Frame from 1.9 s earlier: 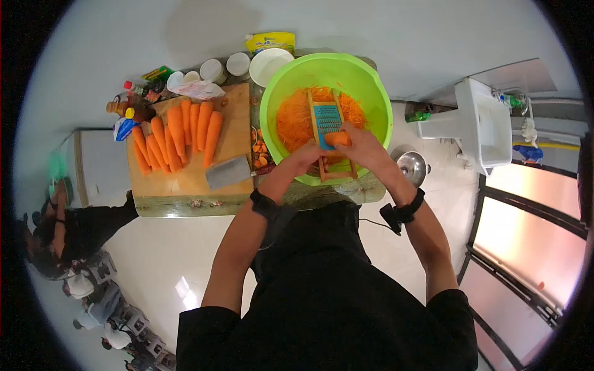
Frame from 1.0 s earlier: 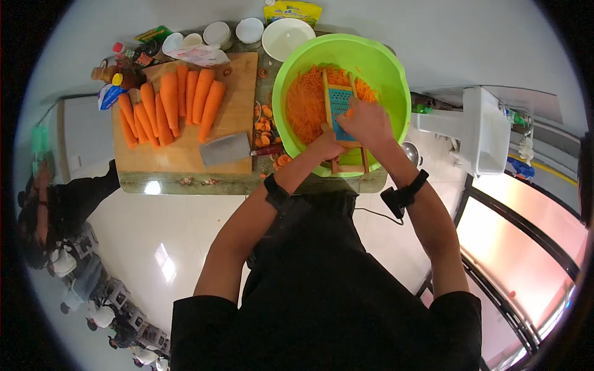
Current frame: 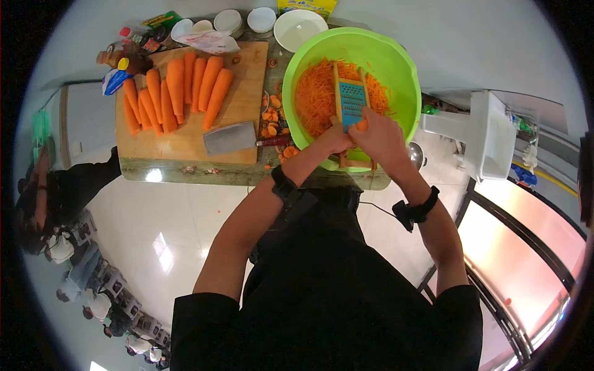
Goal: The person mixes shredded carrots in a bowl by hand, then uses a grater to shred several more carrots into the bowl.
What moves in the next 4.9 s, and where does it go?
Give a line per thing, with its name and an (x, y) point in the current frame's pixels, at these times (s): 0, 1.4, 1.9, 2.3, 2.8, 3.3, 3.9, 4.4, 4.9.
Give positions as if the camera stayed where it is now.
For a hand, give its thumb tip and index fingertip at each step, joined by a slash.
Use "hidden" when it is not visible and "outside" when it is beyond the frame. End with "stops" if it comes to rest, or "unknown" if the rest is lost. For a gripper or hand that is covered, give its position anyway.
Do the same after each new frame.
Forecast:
peeled carrot piece: (362, 124) (364, 130) (355, 87) (350, 85) (361, 129) (349, 80) (361, 110) (357, 102) (343, 67)
left hand: (361, 143)/(360, 134) (357, 141)/(355, 128) (357, 148)/(354, 133) (356, 145)/(348, 125) (360, 145)/(361, 133) (355, 150)/(356, 141) (357, 151)/(348, 127) (358, 150)/(356, 130) (354, 149)/(338, 128)
right hand: (355, 127)/(365, 121) (356, 130)/(367, 123) (349, 87)/(361, 81) (345, 86)/(357, 76) (355, 130)/(365, 121) (344, 80)/(356, 72) (357, 115)/(369, 108) (351, 107)/(361, 99) (338, 70)/(348, 66)

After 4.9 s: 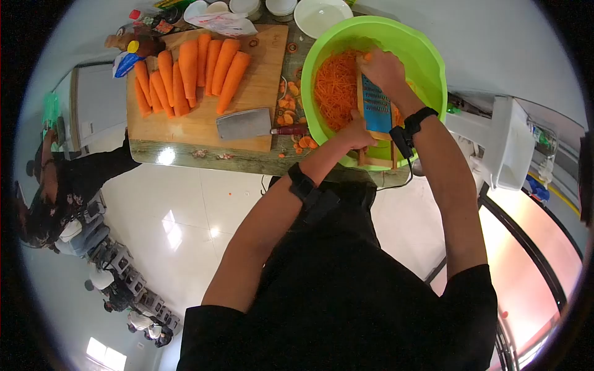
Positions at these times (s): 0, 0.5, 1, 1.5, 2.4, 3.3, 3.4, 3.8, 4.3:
peeled carrot piece: (368, 58) (383, 135) (379, 102) (370, 63) (383, 107) (378, 93) (382, 114) (381, 118) (376, 85)
left hand: (373, 144)/(358, 120) (379, 140)/(381, 122) (378, 145)/(372, 127) (375, 144)/(372, 130) (378, 142)/(379, 121) (377, 144)/(379, 129) (376, 143)/(379, 129) (379, 143)/(381, 125) (375, 145)/(375, 132)
right hand: (362, 60)/(373, 57) (376, 136)/(389, 127) (372, 100)/(385, 94) (364, 62)/(377, 57) (377, 105)/(390, 103) (372, 93)/(384, 83) (378, 116)/(390, 106) (374, 118)/(385, 107) (369, 84)/(383, 82)

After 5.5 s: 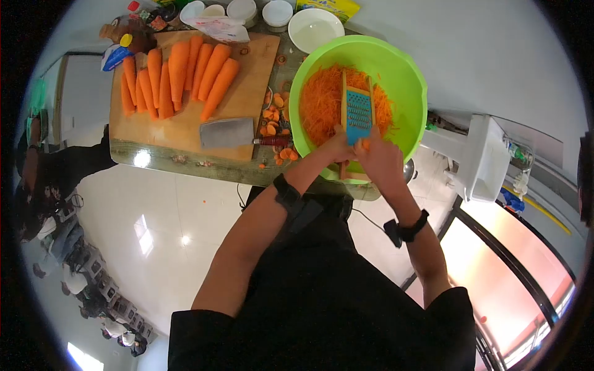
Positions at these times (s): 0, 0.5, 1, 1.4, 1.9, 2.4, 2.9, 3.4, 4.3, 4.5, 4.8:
wooden grater with blue plate: (358, 122) (358, 127) (359, 127) (358, 123) (358, 126) (359, 125) (359, 125) (396, 115) (408, 97) (410, 99) (402, 101)
peeled carrot piece: (365, 144) (361, 95) (357, 99) (370, 146) (360, 109) (356, 77) (402, 131) (430, 150) (439, 111) (439, 113) (427, 124)
left hand: (359, 158)/(363, 141) (359, 161)/(360, 151) (360, 159)/(358, 144) (361, 160)/(363, 146) (360, 161)/(360, 145) (356, 156)/(349, 144) (362, 157)/(367, 142) (402, 147)/(410, 140) (352, 126)/(361, 107) (345, 124)/(350, 113) (331, 106)/(329, 101)
right hand: (358, 144)/(372, 138) (354, 93)/(366, 90) (351, 98)/(362, 85) (363, 147)/(374, 134) (354, 107)/(366, 104) (353, 75)/(367, 74) (413, 123)/(401, 128) (438, 158)/(438, 148) (446, 114)/(449, 112) (446, 114)/(448, 112) (436, 127)/(438, 123)

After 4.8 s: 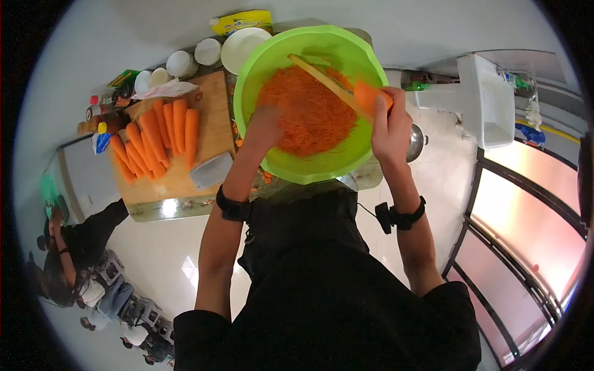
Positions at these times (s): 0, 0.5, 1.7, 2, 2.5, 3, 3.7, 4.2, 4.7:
wooden grater with blue plate: (332, 87) (313, 119) (313, 115) (317, 115) (318, 116) (315, 115) (320, 116) stops
peeled carrot piece: (371, 98) (323, 140) (319, 127) (314, 112) (308, 93) (315, 122) (314, 105) (311, 106) (299, 77)
left hand: (283, 117)/(281, 112) (302, 146)/(297, 137) (318, 155)/(308, 152) (319, 149)/(311, 145) (317, 152)/(300, 132) (319, 150)/(304, 140) (319, 150)/(313, 142) (317, 149)/(312, 146) (318, 152)/(303, 134)
right hand: (381, 97)/(385, 90) (335, 133)/(327, 136) (316, 132)/(326, 125) (310, 116)/(317, 108) (302, 95)/(310, 84) (309, 119)/(317, 112) (309, 111)/(318, 104) (306, 107)/(316, 103) (295, 83)/(309, 80)

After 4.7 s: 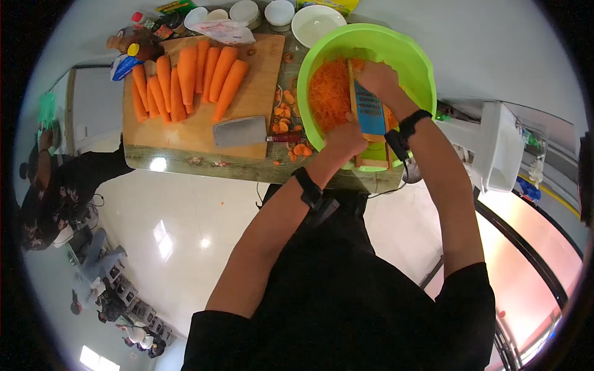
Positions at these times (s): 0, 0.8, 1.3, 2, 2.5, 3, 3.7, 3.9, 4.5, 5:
peeled carrot piece: (362, 70) (375, 109) (367, 83) (368, 83) (367, 92) (371, 115) (368, 87) (375, 124) (366, 76) (371, 93)
left hand: (358, 143)/(346, 122) (360, 142)/(353, 136) (357, 143)/(348, 119) (360, 141)/(347, 123) (358, 143)/(347, 123) (365, 141)/(354, 131) (356, 143)/(348, 124) (361, 143)/(355, 137) (359, 139)/(351, 128) (358, 144)/(352, 125)
right hand: (358, 73)/(368, 75) (373, 105)/(382, 103) (362, 82)/(374, 84) (365, 82)/(374, 85) (365, 90)/(374, 93) (367, 111)/(377, 111) (364, 86)/(374, 87) (373, 120)/(381, 118) (364, 75)/(373, 82) (367, 93)/(377, 90)

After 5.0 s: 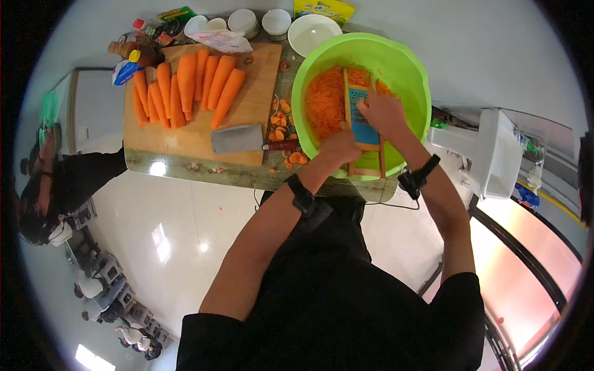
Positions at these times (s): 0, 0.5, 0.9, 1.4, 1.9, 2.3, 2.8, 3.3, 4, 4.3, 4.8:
peeled carrot piece: (366, 103) (371, 136) (362, 113) (364, 108) (365, 102) (373, 136) hidden hidden (357, 97) (358, 91) (368, 111)
left hand: (352, 153)/(347, 134) (363, 149)/(343, 130) (354, 148)/(343, 135) (350, 151)/(346, 148) (353, 148)/(343, 124) (364, 151)/(346, 129) (353, 150)/(342, 133) (352, 151)/(347, 142) (353, 149)/(351, 145) (352, 148)/(349, 142) (354, 151)/(345, 130)
right hand: (361, 102)/(372, 99) (368, 135)/(377, 130) (357, 112)/(366, 113) (351, 74)/(359, 79) (361, 101)/(370, 93) (371, 137)/(379, 135) (360, 106)/(369, 106) (351, 70)/(360, 74) (358, 93)/(368, 86) (354, 91)/(365, 82) (366, 109)/(373, 98)

